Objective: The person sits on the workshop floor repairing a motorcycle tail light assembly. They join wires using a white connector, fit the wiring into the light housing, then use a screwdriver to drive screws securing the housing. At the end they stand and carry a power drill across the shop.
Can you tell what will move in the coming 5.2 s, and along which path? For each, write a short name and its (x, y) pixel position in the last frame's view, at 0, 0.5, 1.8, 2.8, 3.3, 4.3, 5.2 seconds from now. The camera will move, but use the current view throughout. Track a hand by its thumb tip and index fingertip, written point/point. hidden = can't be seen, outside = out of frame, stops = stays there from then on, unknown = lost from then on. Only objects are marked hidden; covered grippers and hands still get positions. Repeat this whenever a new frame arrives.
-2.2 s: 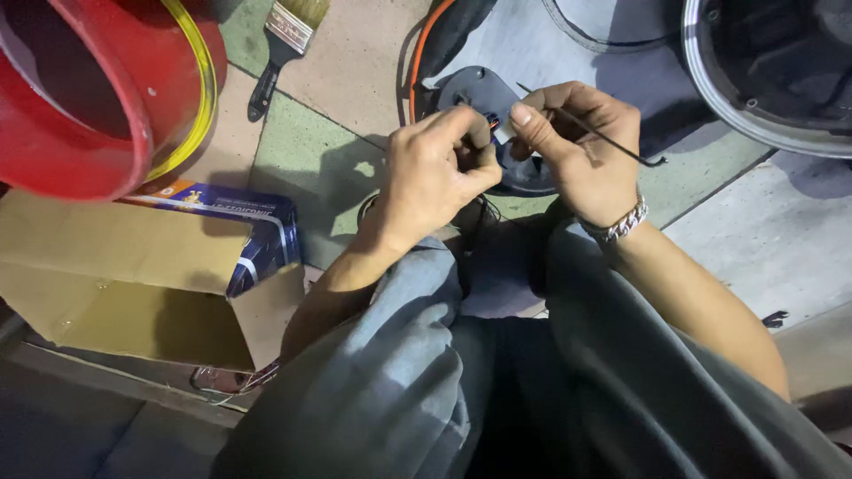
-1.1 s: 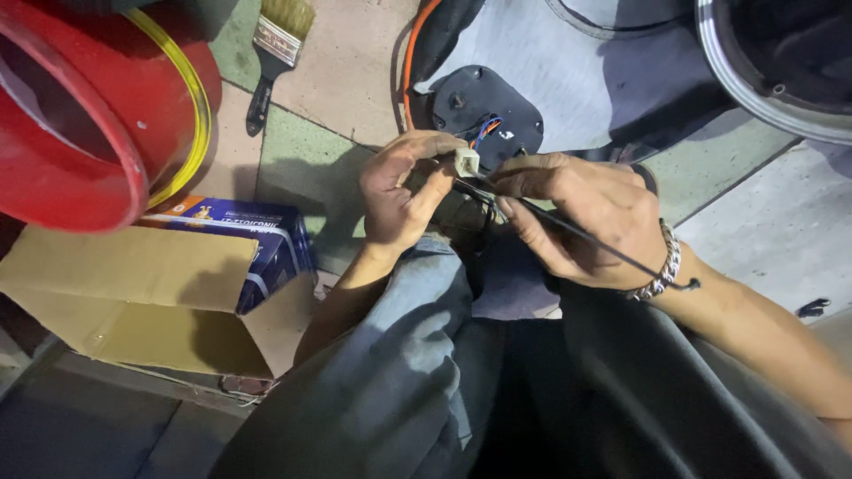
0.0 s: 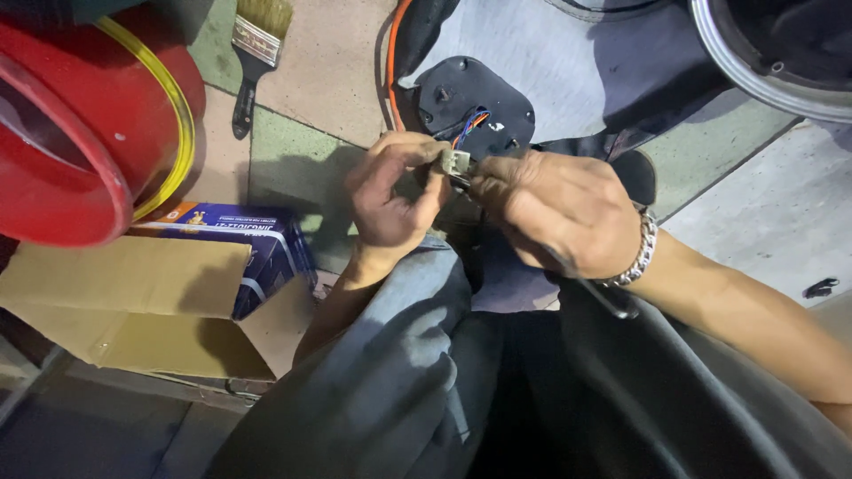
white plastic wire connector: (455, 162) (477, 156) (475, 154) (426, 201) (428, 196) (431, 203) (432, 204)
thin hooked metal spoke: (554, 254) (597, 232) (520, 169) (546, 291) (558, 269) (550, 291) (561, 281)
black tail light housing with wires: (475, 109) (475, 109) (475, 109) (488, 106) (499, 116) (497, 119) (499, 130)
left hand: (440, 157)/(438, 153) (452, 150)/(454, 155) (462, 174)/(465, 134) (417, 200)/(441, 191) (419, 192)/(445, 191) (421, 200)/(446, 197) (420, 198)/(446, 202)
right hand: (500, 224)/(484, 180) (524, 205)/(524, 201) (474, 163)/(479, 154) (514, 265)/(494, 250) (477, 239)/(491, 231) (489, 264)/(501, 249) (485, 246)/(496, 247)

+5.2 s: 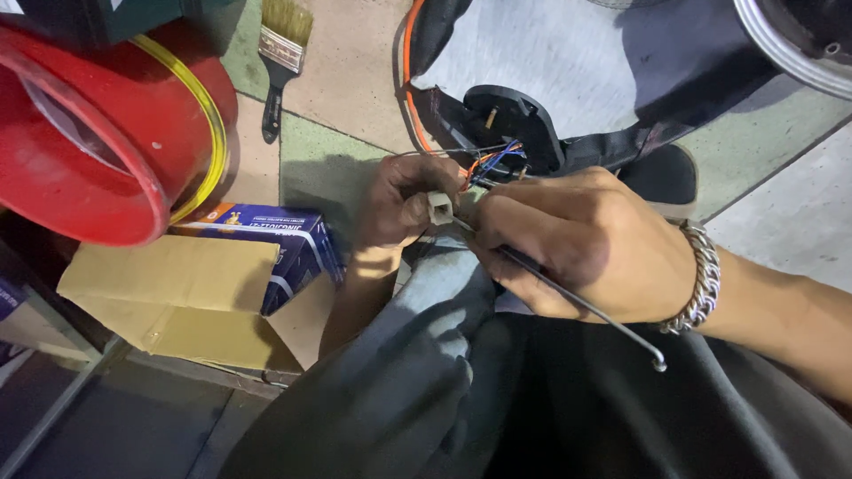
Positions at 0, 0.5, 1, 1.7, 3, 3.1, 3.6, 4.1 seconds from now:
white plastic wire connector: (441, 208) (436, 199) (448, 175) (469, 168) (438, 230) (438, 228) (432, 214) (489, 222)
thin hooked metal spoke: (562, 290) (557, 308) (737, 233) (567, 168) (584, 335) (582, 332) (557, 338) (638, 296)
black tail light housing with wires: (510, 130) (505, 132) (489, 119) (436, 105) (467, 147) (466, 148) (435, 139) (439, 153)
left hand: (426, 202)/(457, 205) (425, 194)/(440, 199) (443, 177)/(450, 168) (473, 176)/(450, 150) (438, 249)/(462, 208) (440, 244)/(461, 206) (446, 216)/(425, 183) (499, 234)/(486, 192)
right hand: (481, 254)/(497, 254) (489, 249)/(497, 250) (576, 174)/(608, 169) (523, 146)/(498, 164) (450, 288)/(476, 276) (445, 278)/(476, 278) (451, 281)/(449, 250) (507, 253)/(538, 256)

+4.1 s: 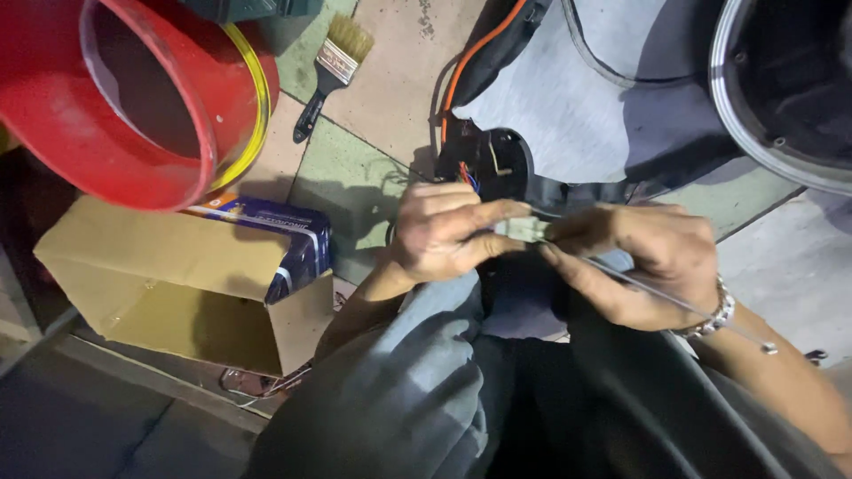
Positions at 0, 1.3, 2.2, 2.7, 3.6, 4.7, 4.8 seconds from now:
white plastic wire connector: (522, 229) (469, 222) (476, 226) (486, 233) (500, 214) (468, 247) (471, 249)
thin hooked metal spoke: (652, 291) (611, 315) (623, 332) (648, 275) (696, 253) (672, 361) (665, 355)
black tail light housing with wires: (486, 166) (494, 148) (491, 161) (474, 169) (446, 140) (495, 177) (484, 177)
left hand: (526, 242)/(526, 202) (468, 230)/(485, 204) (484, 239)/(487, 205) (484, 233)/(482, 214) (495, 231)/(475, 173) (472, 264)/(483, 216) (477, 265)/(487, 217)
right hand: (545, 251)/(571, 255) (507, 266)/(518, 257) (529, 285)/(512, 254) (532, 257)/(534, 263) (586, 248)/(611, 237) (535, 312)/(578, 313) (534, 318)/(589, 322)

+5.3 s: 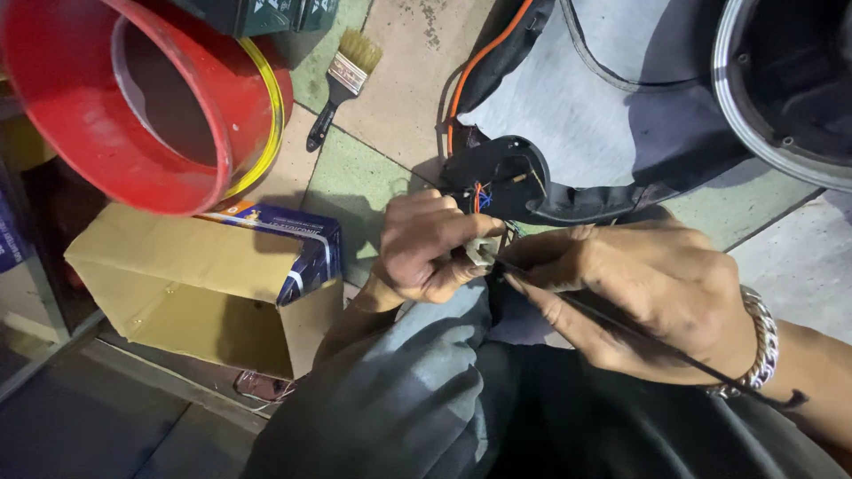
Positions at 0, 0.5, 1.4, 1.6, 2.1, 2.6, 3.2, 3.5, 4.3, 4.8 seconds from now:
white plastic wire connector: (482, 251) (477, 232) (566, 178) (563, 178) hidden hidden hidden hidden hidden (557, 178)
thin hooked metal spoke: (646, 337) (607, 347) (595, 184) (602, 226) (581, 187) (573, 194) (570, 195) (565, 195) (562, 189) (615, 158)
black tail light housing with wires: (495, 177) (459, 181) (470, 143) (482, 160) (475, 162) (464, 168) (461, 169) (443, 166) (453, 162) (461, 160)
left hand: (481, 265)/(498, 221) (461, 234)/(481, 215) (494, 211)/(490, 202) (494, 207)/(497, 197) (501, 195)/(491, 195) (500, 194)/(487, 199) (500, 199)/(492, 201) (498, 197)/(491, 198) (495, 194)/(487, 195) (486, 187)/(479, 187)
right hand: (528, 299)/(534, 284) (525, 291)/(512, 266) (539, 176)/(541, 204) (535, 182)/(556, 179) (510, 188)/(514, 185) (510, 191)/(510, 189) (514, 194)/(512, 191) (513, 192)/(513, 187) (510, 192)/(508, 189) (535, 189)/(549, 160)

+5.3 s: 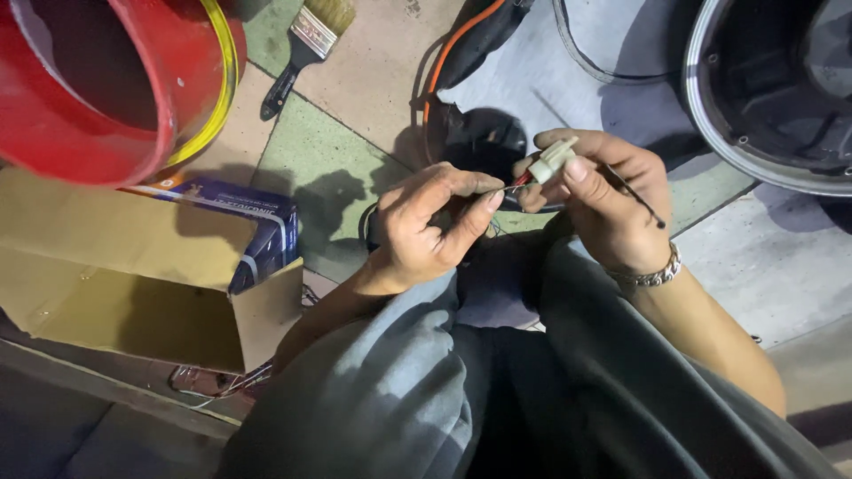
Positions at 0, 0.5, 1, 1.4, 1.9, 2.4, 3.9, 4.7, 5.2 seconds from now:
white plastic wire connector: (551, 160) (544, 157) (540, 169) (525, 212) (532, 213) (532, 214) (546, 196) (554, 162) (489, 173)
thin hooked metal spoke: (606, 165) (607, 176) (604, 184) (610, 192) (616, 196) (613, 194) (609, 176) (614, 162) (631, 201)
black tail light housing with wires: (479, 144) (481, 160) (471, 139) (578, 129) (579, 115) (578, 136) (525, 130) (487, 99) (481, 93)
left hand: (501, 192)/(493, 188) (513, 195)/(488, 197) (505, 187)/(496, 186) (506, 198)/(510, 184) (502, 192)/(497, 181) (507, 198)/(501, 189) (562, 133)/(571, 116) (547, 189)/(544, 129) (496, 186)/(495, 156)
right hand: (568, 158)/(539, 138) (563, 151)/(534, 152) (531, 185)/(529, 153) (516, 224)/(520, 191) (531, 222)/(528, 190) (535, 219)/(529, 192) (524, 209)/(537, 174) (530, 179)/(554, 135) (661, 220)/(594, 130)

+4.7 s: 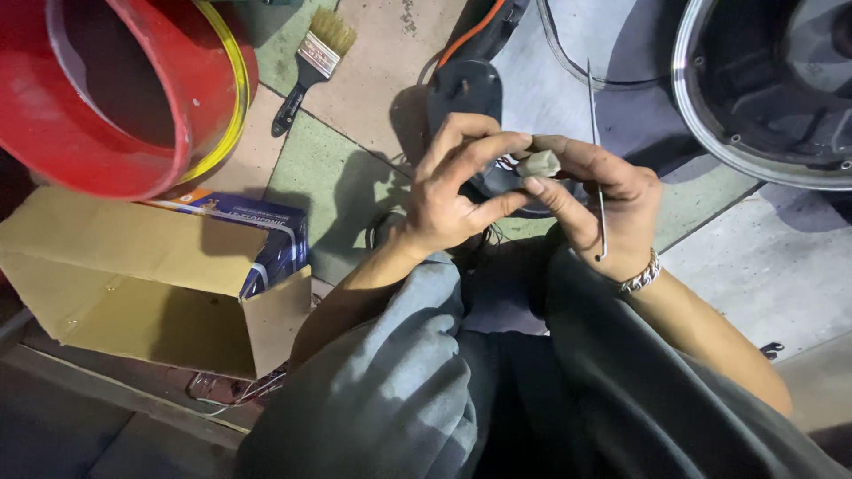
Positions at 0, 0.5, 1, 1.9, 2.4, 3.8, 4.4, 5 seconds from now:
white plastic wire connector: (539, 165) (475, 176) (477, 185) (482, 184) (478, 182) (537, 137) (543, 142) (590, 137)
thin hooked metal spoke: (596, 162) (602, 195) (597, 249) (574, 254) (567, 271) (603, 143) (604, 142) (637, 147)
black tail light housing with wires: (466, 106) (457, 101) (480, 97) (480, 97) (480, 97) (480, 97) (480, 97) (499, 113)
left hand: (533, 191)/(524, 133) (482, 188)/(480, 160) (480, 193)/(492, 162) (485, 187)/(497, 166) (478, 188)/(487, 160) (521, 143)/(517, 136) (500, 140)/(518, 138) (489, 148)/(483, 148)
right hand: (518, 182)/(538, 139) (625, 210)/(567, 131) (527, 221)/(529, 207) (521, 236)/(545, 228) (525, 217)/(535, 219) (539, 124)/(548, 142) (547, 124)/(538, 135) (580, 117)/(580, 132)

